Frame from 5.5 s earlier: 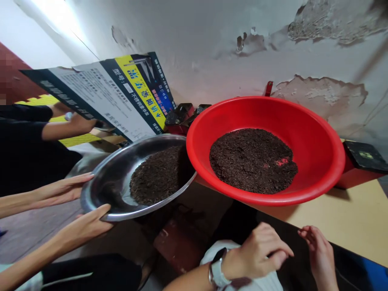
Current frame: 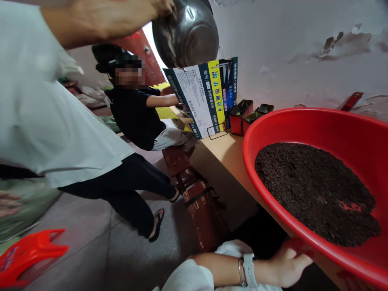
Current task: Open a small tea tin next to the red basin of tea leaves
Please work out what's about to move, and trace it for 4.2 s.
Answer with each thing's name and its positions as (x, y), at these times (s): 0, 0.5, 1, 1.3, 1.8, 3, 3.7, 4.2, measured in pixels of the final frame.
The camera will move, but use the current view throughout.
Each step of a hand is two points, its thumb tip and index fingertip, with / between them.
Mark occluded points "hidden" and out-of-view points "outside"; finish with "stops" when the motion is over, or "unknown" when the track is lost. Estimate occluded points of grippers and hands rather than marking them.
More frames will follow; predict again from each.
left hand: (314, 259)/(317, 266) (325, 270)/(340, 270) (328, 273)/(339, 273) (331, 277)/(341, 277) (336, 289)/(341, 278) outside outside (247, 202)/(263, 221)

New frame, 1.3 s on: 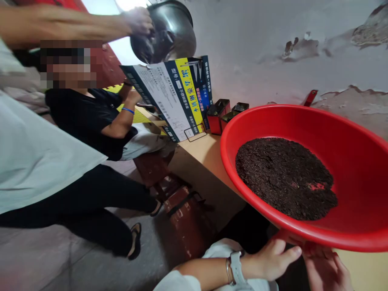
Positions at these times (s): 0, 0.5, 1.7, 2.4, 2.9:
left hand: (301, 251)/(309, 249) (306, 260)/(310, 249) (319, 278)/(319, 266) outside/(334, 287) (218, 200)/(236, 216)
right hand: (333, 255)/(323, 248) (341, 264)/(327, 255) (360, 289)/(336, 276) (355, 284)/(337, 277) (343, 262)/(335, 264)

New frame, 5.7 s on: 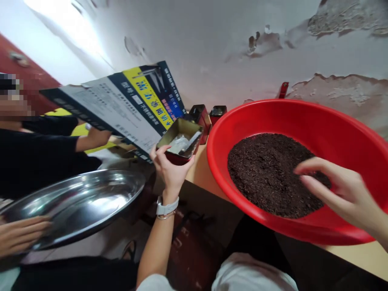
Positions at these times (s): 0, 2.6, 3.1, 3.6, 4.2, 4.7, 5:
red tea tin with gold interior: (181, 143) (169, 202) (203, 282) outside outside outside outside
square tin lid: hidden outside (376, 236) (379, 240) stops
clear plastic liner bag: (179, 145) (175, 193) (215, 253) outside (365, 272) outside outside
left hand: (193, 156)/(172, 149) (185, 214)/(145, 209) outside/(168, 250) outside/(256, 281) outside outside outside
right hand: (303, 176)/(301, 174) outside/(385, 250) (362, 241)/(358, 232) outside outside outside outside

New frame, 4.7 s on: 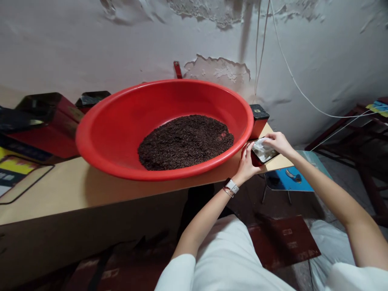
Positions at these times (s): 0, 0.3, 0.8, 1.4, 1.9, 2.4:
red tea tin with gold interior: (263, 154) (264, 146) (269, 157) (269, 151) (266, 155) (272, 154)
clear plastic liner bag: (263, 149) (263, 141) (269, 148) (269, 144) (265, 146) (272, 147)
left hand: (264, 166)/(253, 142) (261, 159)/(256, 140) (270, 161)/(273, 160) (264, 158)/(267, 154) (263, 159)/(265, 156) (271, 159)/(270, 149)
right hand: (262, 140)/(264, 143) (265, 138)/(263, 139) (272, 142)/(270, 145) (272, 139)/(268, 139) (270, 142)/(265, 141) (274, 141)/(274, 135)

